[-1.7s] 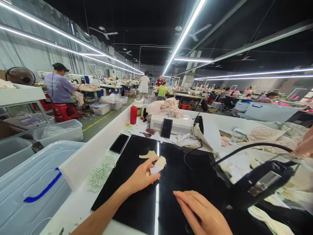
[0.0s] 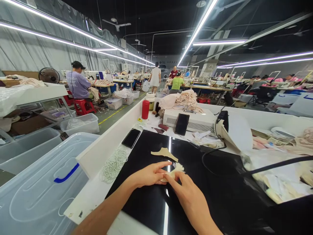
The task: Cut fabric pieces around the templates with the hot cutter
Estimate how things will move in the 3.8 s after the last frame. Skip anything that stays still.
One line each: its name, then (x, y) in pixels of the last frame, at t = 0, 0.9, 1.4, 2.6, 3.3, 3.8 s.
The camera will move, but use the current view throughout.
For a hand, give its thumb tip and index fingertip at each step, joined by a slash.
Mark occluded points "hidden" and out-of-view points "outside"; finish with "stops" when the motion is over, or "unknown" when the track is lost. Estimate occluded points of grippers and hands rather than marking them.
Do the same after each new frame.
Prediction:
cream fabric piece stack: (174, 172) (177, 170) (174, 171) (167, 180) (167, 201) (166, 189)
left hand: (171, 178)/(172, 164) (173, 173)/(172, 159) (178, 177)/(176, 165) (168, 159)/(168, 167) (177, 179)/(174, 185) (172, 166)/(159, 172)
right hand: (180, 185)/(164, 175) (174, 172)/(179, 177) (178, 171)/(179, 176) (172, 174)/(169, 174) (165, 184)/(167, 187) (165, 195)/(166, 182)

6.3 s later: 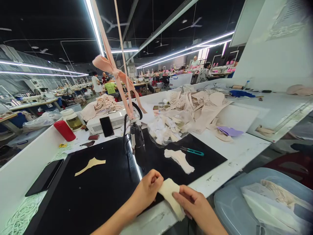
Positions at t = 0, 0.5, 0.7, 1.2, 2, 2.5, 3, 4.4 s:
cream fabric piece stack: (171, 194) (172, 168) (170, 158) (169, 172) (168, 170) (169, 177) (167, 171) (166, 170)
left hand: (163, 176)/(161, 183) (156, 182)/(158, 178) (156, 184)/(160, 181) (162, 179)/(167, 170) (160, 169)/(163, 159) (168, 175)/(170, 166) (172, 185)/(166, 165) (165, 188)/(169, 185)
right hand: (172, 192)/(179, 203) (174, 166)/(182, 177) (172, 159)/(177, 169) (170, 171)/(178, 180) (172, 171)/(176, 171) (171, 172)/(165, 168) (171, 174)/(168, 167) (174, 176)/(171, 181)

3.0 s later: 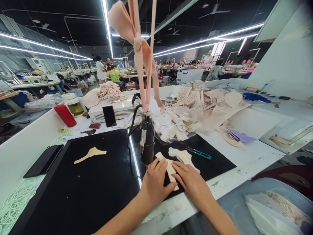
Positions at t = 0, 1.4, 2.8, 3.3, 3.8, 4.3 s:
translucent mesh fabric piece: hidden hidden (184, 144) (142, 218) (91, 234) (79, 225)
left hand: (173, 183)/(169, 163) (167, 187)/(171, 184) (174, 189)/(174, 180) (158, 176)/(167, 182) (128, 192)/(129, 195) (107, 195)/(105, 198)
right hand: (173, 172)/(170, 164) (177, 176)/(173, 180) (196, 139)/(192, 141) (184, 183)/(176, 193) (142, 197)/(141, 191) (125, 202)/(126, 207)

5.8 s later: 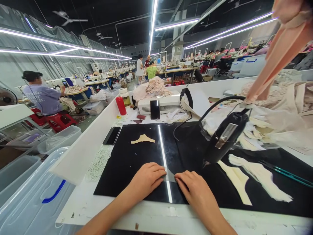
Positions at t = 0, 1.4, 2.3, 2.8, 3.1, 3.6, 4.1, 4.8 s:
translucent mesh fabric piece: (169, 176) (165, 170) stops
translucent mesh fabric piece: hidden (244, 164) (207, 193) (183, 205) (181, 204) (177, 193) (172, 194) (168, 196)
left hand: (164, 180)/(170, 175) (160, 176)/(166, 169) (174, 191)/(182, 175) unknown
right hand: (177, 177)/(174, 180) (250, 164)/(254, 165) (211, 190)/(211, 193) (184, 205)/(187, 208) (183, 204)/(184, 206) (189, 192)/(192, 201) (192, 188)/(206, 210) (184, 216)/(193, 230)

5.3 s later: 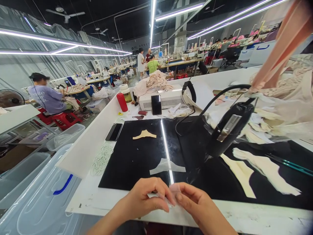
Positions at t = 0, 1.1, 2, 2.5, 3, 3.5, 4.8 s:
translucent mesh fabric piece: (169, 198) (167, 174) (162, 162) (162, 160) (161, 161) stops
left hand: (171, 207)/(158, 205) (170, 170)/(168, 175) (164, 166)/(163, 173) (161, 169)/(165, 169) (159, 169)/(162, 172) (159, 168)/(162, 173) (159, 170)/(165, 167)
right hand: (175, 192)/(168, 193) (178, 175)/(176, 175) (175, 171)/(170, 166) (176, 169)/(168, 161) (178, 170)/(168, 163) (180, 171)/(167, 161) (178, 172)/(171, 162)

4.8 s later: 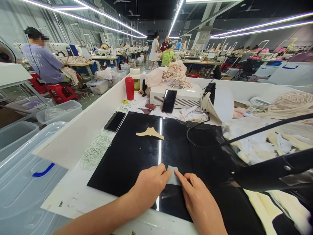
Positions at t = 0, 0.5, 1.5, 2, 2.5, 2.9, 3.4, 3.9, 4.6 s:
translucent mesh fabric piece: (173, 176) (173, 175) (176, 171) (184, 184) stops
black hot cutter: (277, 172) (277, 172) (277, 172) (277, 172) (265, 163) (255, 156) (233, 150) (231, 149) (226, 147)
left hand: (159, 176)/(167, 175) (159, 175)/(168, 171) (178, 185)/(176, 174) (181, 191)/(176, 177) (183, 198)/(178, 184) (184, 200)/(179, 182) stops
right hand: (183, 185)/(175, 171) (183, 184)/(174, 170) (183, 183)/(173, 170) (199, 191)/(190, 175) unknown

